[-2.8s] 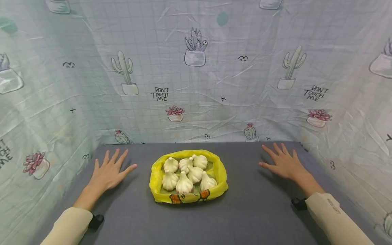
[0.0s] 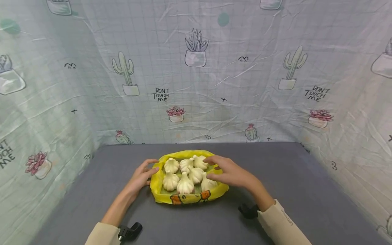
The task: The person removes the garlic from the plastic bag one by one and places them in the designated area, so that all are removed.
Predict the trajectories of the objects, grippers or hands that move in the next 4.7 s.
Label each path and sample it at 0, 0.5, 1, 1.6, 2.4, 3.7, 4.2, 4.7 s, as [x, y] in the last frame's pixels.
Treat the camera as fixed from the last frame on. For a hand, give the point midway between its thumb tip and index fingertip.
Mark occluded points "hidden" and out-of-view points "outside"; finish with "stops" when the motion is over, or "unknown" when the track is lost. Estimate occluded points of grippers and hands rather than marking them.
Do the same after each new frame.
white garlic bulb: [208, 184] [208, 184] [208, 183] [207, 183] [207, 179] [219, 163] [225, 160] [232, 156]
right hand: [203, 169] [201, 174] [200, 178] [202, 183] [202, 179] [214, 162] [221, 159] [228, 154]

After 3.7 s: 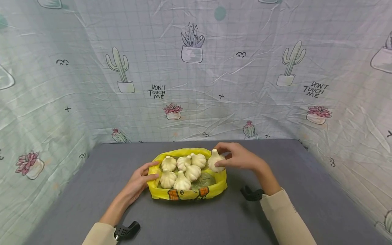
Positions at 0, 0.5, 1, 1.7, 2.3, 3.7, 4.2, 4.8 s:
white garlic bulb: [216, 161] [223, 158] [229, 154] [238, 151] [242, 151] [240, 156] stops
right hand: [212, 160] [219, 157] [226, 152] [235, 147] [240, 148] stops

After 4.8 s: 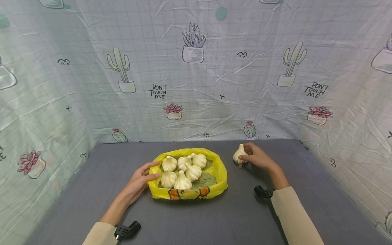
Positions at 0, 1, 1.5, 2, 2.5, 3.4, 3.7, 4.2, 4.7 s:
right hand: [240, 151] [239, 139] [225, 139] [201, 145] [192, 152] [192, 161] [191, 162] [190, 164] [191, 160]

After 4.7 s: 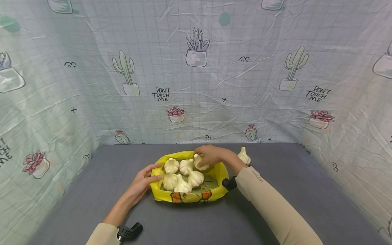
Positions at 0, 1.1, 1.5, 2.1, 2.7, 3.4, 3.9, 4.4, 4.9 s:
white garlic bulb: [201, 162] [215, 154] [226, 157] [239, 158] [249, 157] [258, 156] [261, 156] [262, 157] [263, 160]
right hand: [193, 162] [208, 154] [220, 156] [234, 156] [245, 154] [253, 153] [256, 152] [257, 154] [258, 157]

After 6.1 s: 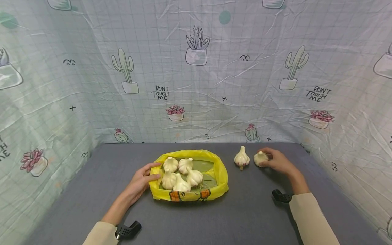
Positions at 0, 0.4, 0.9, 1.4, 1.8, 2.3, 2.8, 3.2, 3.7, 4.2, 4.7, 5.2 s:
right hand: [257, 158] [257, 158] [257, 158] [257, 157] [257, 157] [258, 156] [259, 151] [258, 149] [256, 147] [254, 146] [249, 146] [241, 148]

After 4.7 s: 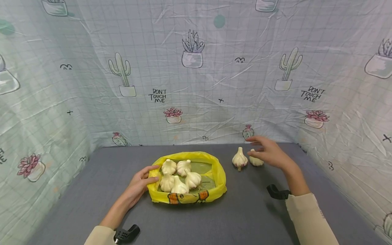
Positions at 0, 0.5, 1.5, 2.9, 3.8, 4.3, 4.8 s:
white garlic bulb: [193, 180] [193, 180] [193, 180] [193, 180] [193, 178] [194, 174] [196, 169]
right hand: [246, 147] [238, 148] [208, 154] [186, 179] [187, 180] [188, 176] [190, 170]

